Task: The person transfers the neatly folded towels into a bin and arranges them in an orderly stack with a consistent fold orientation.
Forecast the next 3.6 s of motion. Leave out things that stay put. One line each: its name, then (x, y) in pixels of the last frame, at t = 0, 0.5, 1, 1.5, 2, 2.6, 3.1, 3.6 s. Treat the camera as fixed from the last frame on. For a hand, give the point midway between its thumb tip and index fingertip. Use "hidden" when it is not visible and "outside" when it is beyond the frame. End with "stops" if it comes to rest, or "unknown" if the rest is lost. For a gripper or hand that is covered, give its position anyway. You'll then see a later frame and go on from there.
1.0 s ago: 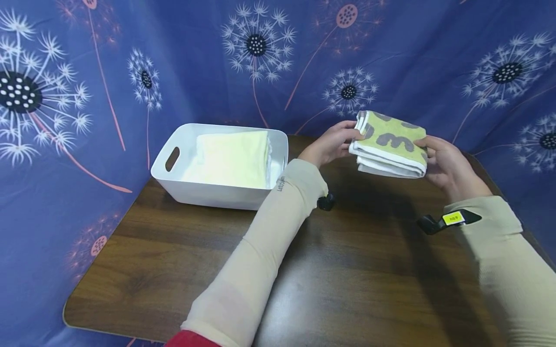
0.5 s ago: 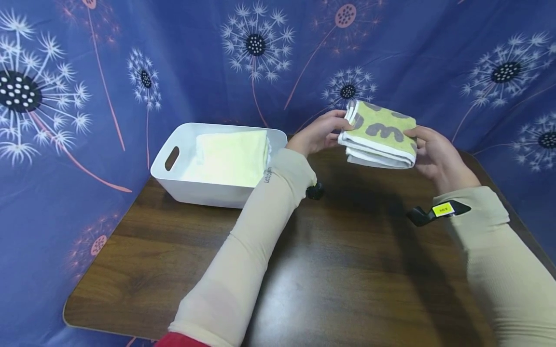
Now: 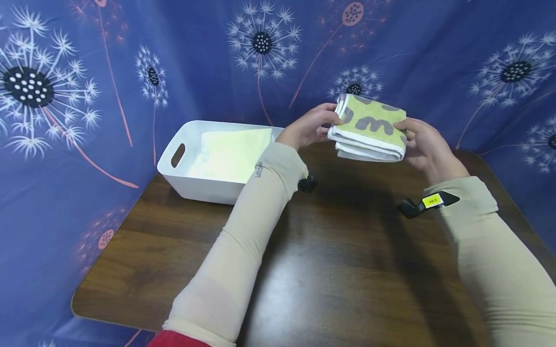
folded green towel with gray pattern: (368, 127) (348, 122) (334, 122) (317, 121) (300, 118) (278, 117) (258, 119) (241, 121)
left hand: (349, 112) (328, 109) (314, 109) (298, 110) (282, 108) (259, 107) (241, 108) (222, 110)

